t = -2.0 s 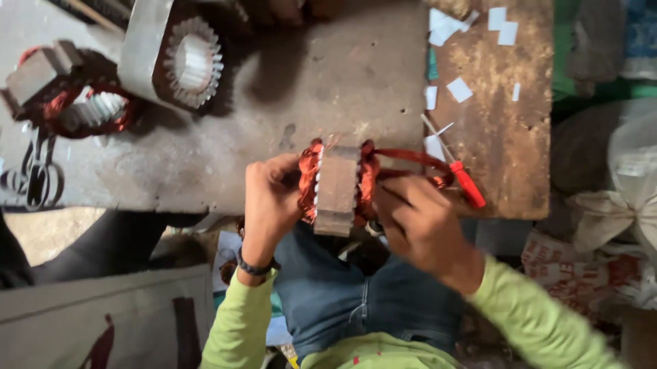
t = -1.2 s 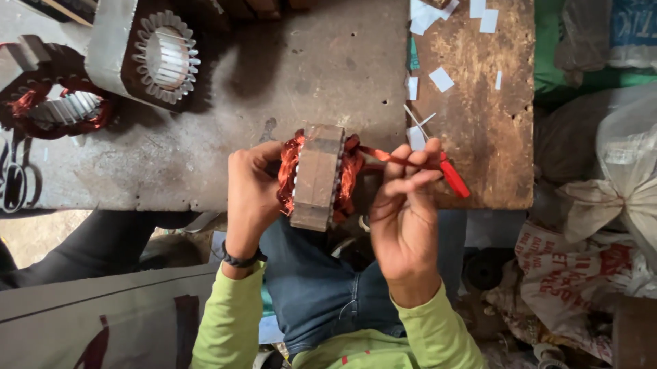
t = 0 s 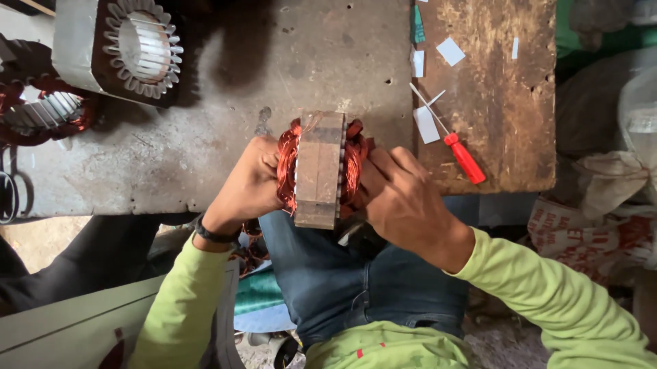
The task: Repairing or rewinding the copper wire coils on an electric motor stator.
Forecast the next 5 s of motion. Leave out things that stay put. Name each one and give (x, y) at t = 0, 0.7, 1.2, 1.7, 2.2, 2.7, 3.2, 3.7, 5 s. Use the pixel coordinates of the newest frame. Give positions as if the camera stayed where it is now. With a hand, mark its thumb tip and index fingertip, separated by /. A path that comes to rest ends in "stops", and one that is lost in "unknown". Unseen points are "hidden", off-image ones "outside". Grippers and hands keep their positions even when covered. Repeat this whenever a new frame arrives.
motor stator with copper windings: (319, 170) (321, 175) (321, 175) (318, 175) (324, 177) (320, 183) (340, 181) (332, 174) (326, 163)
left hand: (312, 187)/(304, 185) (287, 174)/(278, 162) (310, 179)/(310, 162) (306, 175)/(306, 158) (293, 182)/(292, 170) (293, 191)/(296, 177) (313, 161)/(310, 159) (319, 162)/(323, 143) (316, 166)/(318, 148)
right hand: (365, 188)/(359, 177) (363, 175)/(363, 162) (363, 187)/(366, 166) (366, 172)/(362, 158) (379, 183)/(372, 171) (369, 190)/(363, 177) (370, 203)/(377, 194) (373, 189)/(382, 187) (389, 212)/(386, 191)

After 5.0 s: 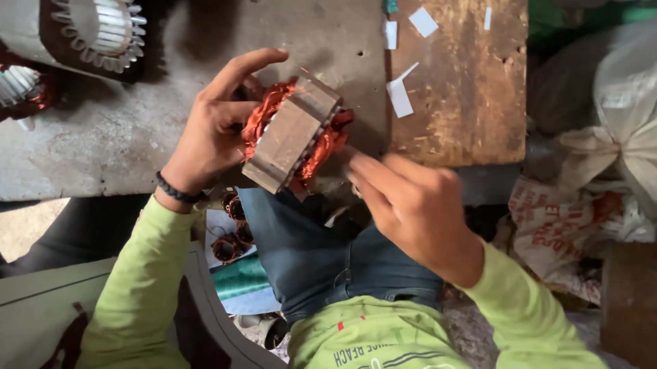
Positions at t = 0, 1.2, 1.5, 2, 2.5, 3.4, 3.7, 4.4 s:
red-handled screwdriver: hidden (351, 170) (374, 184) (379, 185) (383, 186) (364, 182) (375, 183) (397, 102)
left hand: (282, 136)/(284, 116) (286, 135)/(288, 108) (287, 132)/(291, 108) (286, 144)/(294, 109) (280, 139)/(288, 117) (281, 139)/(286, 115) (270, 146)/(282, 118) (279, 200)/(282, 131)
right hand: (357, 179)/(353, 157) (356, 183)/(332, 166) (373, 189)/(348, 165) (355, 175)/(360, 176) (383, 195)/(351, 163) (362, 192)/(344, 179) (369, 191)/(344, 165) (336, 158)/(342, 149)

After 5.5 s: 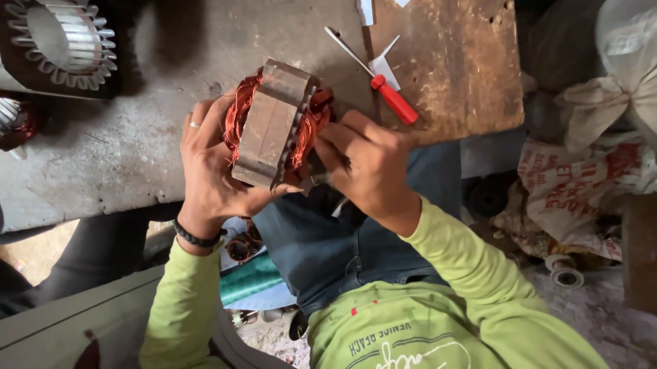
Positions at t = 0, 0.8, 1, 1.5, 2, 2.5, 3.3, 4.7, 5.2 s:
red-handled screwdriver: (378, 82) (378, 82) (378, 82) (378, 82) (422, 52) stops
white rectangular insulation paper: (385, 74) (385, 74) (385, 74) (385, 74) (385, 74) (408, 141) (319, 136) hidden hidden
left hand: (301, 185)/(274, 124) (299, 182)/(272, 123) (302, 179)/(270, 127) (294, 177)/(272, 131) (292, 177)/(268, 132) (293, 179)/(265, 127) (293, 177)/(264, 124) (291, 186)/(262, 125) (309, 193)/(185, 122)
right hand: (319, 140)/(322, 132) (325, 151)/(330, 151) (319, 145)/(319, 141) (371, 129)/(368, 93) (433, 75)/(431, 54) (417, 147)/(408, 145) (332, 143)/(321, 125) (331, 136)/(328, 128) (331, 152)/(328, 143)

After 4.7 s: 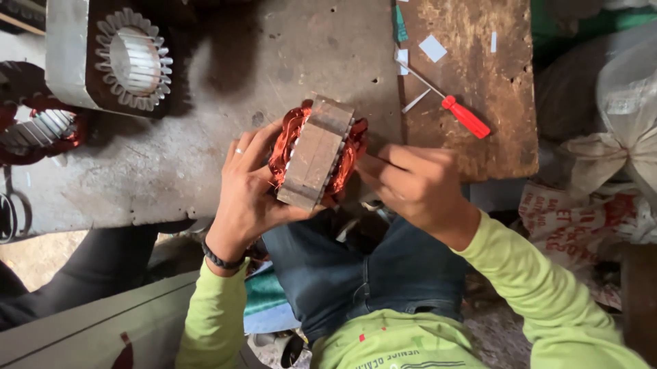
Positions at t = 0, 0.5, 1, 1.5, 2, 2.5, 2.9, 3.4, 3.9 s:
motor stator with copper windings: (317, 153) (312, 159) (306, 136) (322, 128) (323, 123) (333, 150) (339, 143) (341, 142) (336, 140)
left hand: (319, 209)/(301, 153) (343, 218)/(241, 146) (319, 155)/(245, 90) (323, 149)/(281, 99) (320, 137)/(283, 99) (368, 120)/(295, 65) (400, 136)/(329, 87) (393, 132)/(338, 98) (394, 135)/(323, 118)
right hand: (364, 168)/(363, 161) (360, 182)/(359, 174) (360, 177)/(350, 157) (360, 168)/(353, 153) (357, 164)/(347, 153) (371, 209)/(366, 178) (366, 228)/(339, 182) (320, 264)/(328, 198) (331, 180)/(325, 186)

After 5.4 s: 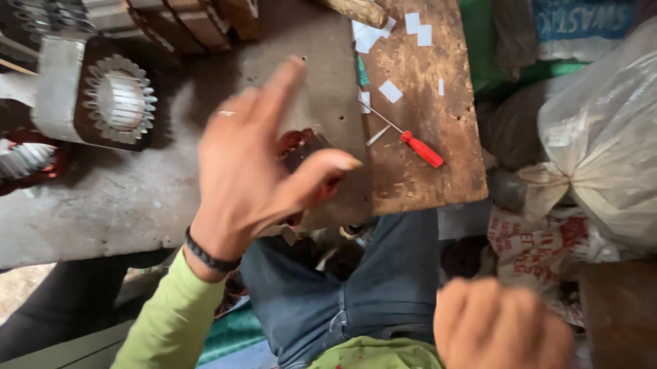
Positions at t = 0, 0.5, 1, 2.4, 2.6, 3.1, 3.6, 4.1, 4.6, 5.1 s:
motor stator with copper windings: (306, 169) (296, 186) (295, 198) (302, 202) (297, 198) (289, 198) (296, 196) (288, 190) (296, 198) (295, 195)
left hand: (345, 163)/(284, 77) (355, 264)/(249, 196) (281, 262)/(257, 143) (263, 232)/(269, 218) (259, 228)/(267, 214) (260, 199)/(262, 176) (264, 199)/(268, 190) (273, 203)/(274, 197) (279, 186)/(293, 181) (299, 214)/(305, 182)
right hand: (444, 338)/(452, 349) (337, 215)/(337, 157) (350, 245)/(345, 229) (357, 216)/(336, 198) (356, 216)/(337, 201) (335, 188)/(340, 178) (354, 196)/(325, 184) (357, 206)/(350, 179) (354, 218)/(328, 204) (356, 209)/(328, 192)

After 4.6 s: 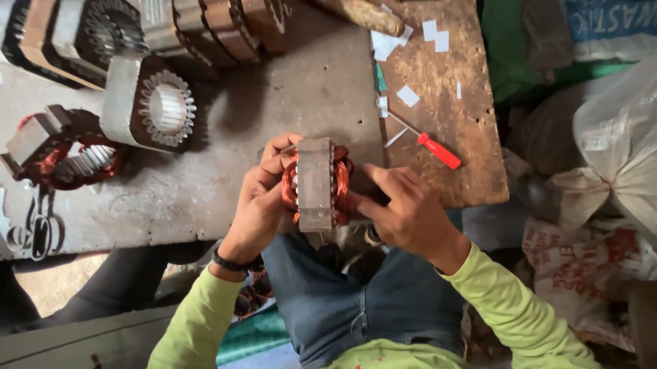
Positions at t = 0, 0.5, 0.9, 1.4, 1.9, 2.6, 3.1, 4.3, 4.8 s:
left hand: (299, 173)/(312, 169) (317, 200)/(323, 169) (321, 209)/(327, 165) (306, 198)/(321, 175) (324, 207)/(327, 153) (315, 194)/(322, 169) (297, 183)/(293, 174) (298, 211)/(302, 181) (296, 201)/(300, 183)
right hand: (372, 206)/(346, 191) (375, 198)/(347, 181) (367, 202)/(342, 187) (375, 200)/(349, 181) (373, 197)/(349, 177) (373, 211)/(360, 191) (360, 193)/(344, 173) (358, 196)/(350, 182) (352, 198)/(357, 189)

